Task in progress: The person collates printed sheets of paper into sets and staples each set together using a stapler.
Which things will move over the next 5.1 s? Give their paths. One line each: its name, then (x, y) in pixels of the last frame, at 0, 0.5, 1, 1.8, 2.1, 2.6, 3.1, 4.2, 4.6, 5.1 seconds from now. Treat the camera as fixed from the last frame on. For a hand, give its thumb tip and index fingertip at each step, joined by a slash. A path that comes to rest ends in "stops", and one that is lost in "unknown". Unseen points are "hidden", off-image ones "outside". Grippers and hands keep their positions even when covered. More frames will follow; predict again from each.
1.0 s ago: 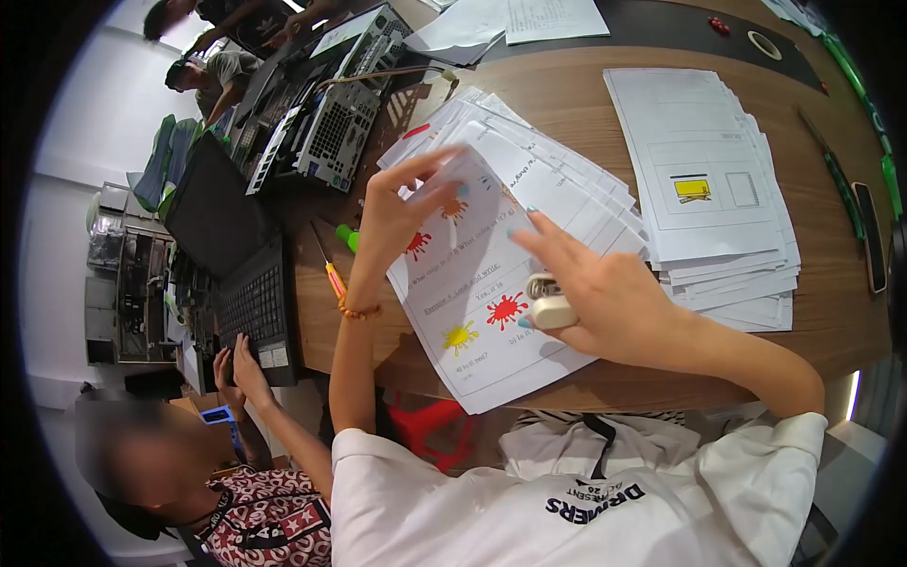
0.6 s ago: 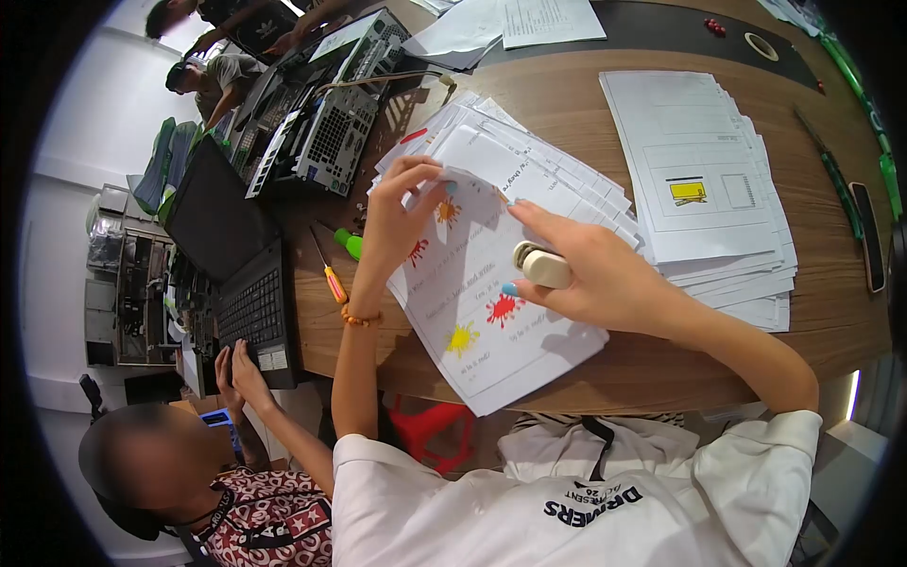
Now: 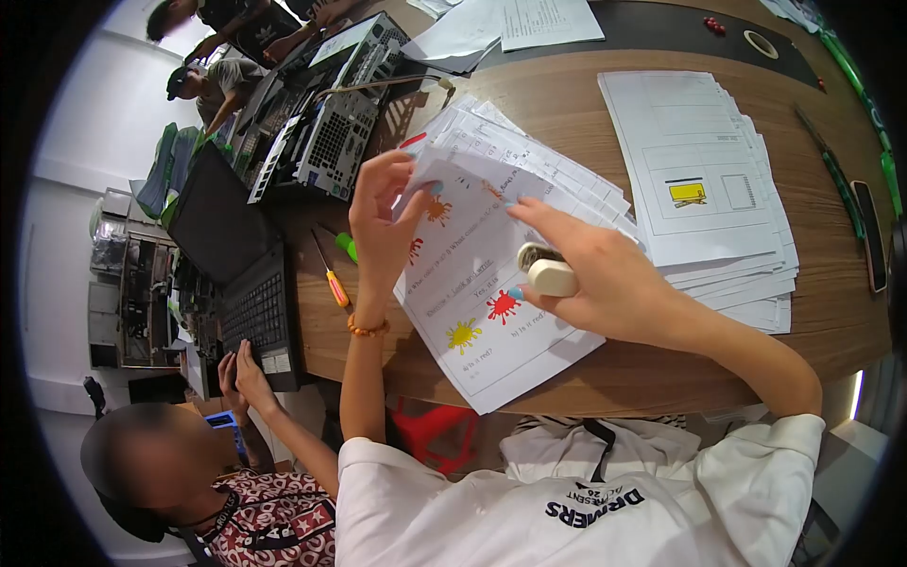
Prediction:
cream stapler: (547, 271) (553, 257) (526, 188) (562, 134) (547, 159) (564, 140) (576, 141) hidden (745, 207) (694, 194)
worksheet set with colorful paint splats: (489, 283) (486, 298) (497, 262) (537, 257) (541, 259) (531, 264) (534, 268) (660, 184) (723, 163) (723, 163)
left hand: (434, 191)/(431, 166) (451, 205)/(453, 190) (429, 158)/(425, 114) (486, 164)/(497, 140) (478, 162)/(492, 137) (463, 188)/(467, 170) (490, 192)/(500, 180) (600, 58)/(607, 57) (563, 58)/(561, 47) (472, 187)/(443, 151)
right hand: (535, 296)/(527, 214) (554, 280)/(546, 200) (518, 215)/(517, 192) (549, 148)/(550, 140) (545, 174)/(544, 157) (543, 156)/(553, 144) (609, 203)/(613, 137) unknown

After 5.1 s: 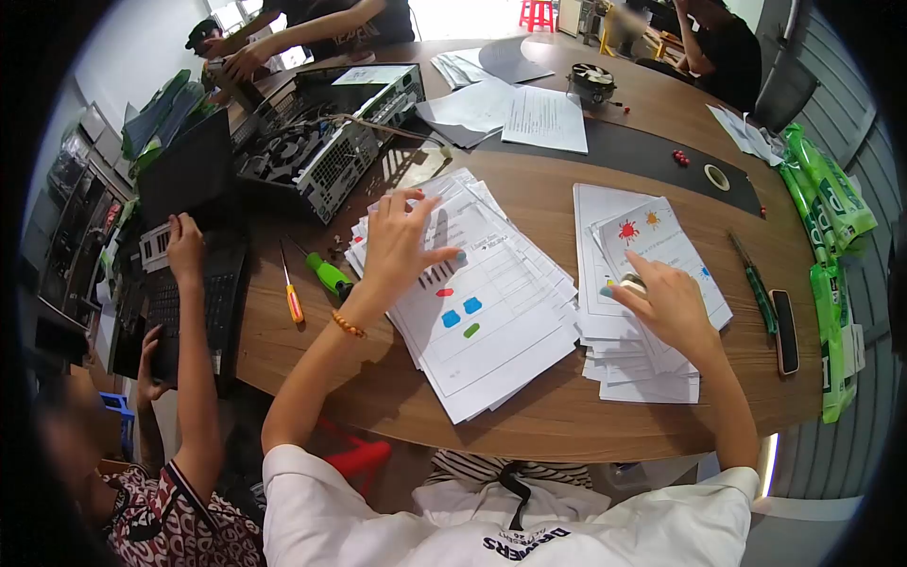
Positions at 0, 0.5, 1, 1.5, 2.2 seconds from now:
cream stapler: (631, 288) (522, 341) (530, 263) (526, 245) (497, 230)
worksheet set with blue, red and green shapes: (479, 301) (459, 309) (459, 318) stops
left hand: (453, 247)/(438, 210) (452, 269)/(451, 228) (462, 287)/(454, 222) (461, 285)/(453, 218) (459, 284)/(453, 231)
right hand: (608, 292)/(635, 260) (499, 365)/(527, 298) (495, 215)/(503, 251) (488, 198)/(488, 233) (485, 242)/(484, 236)

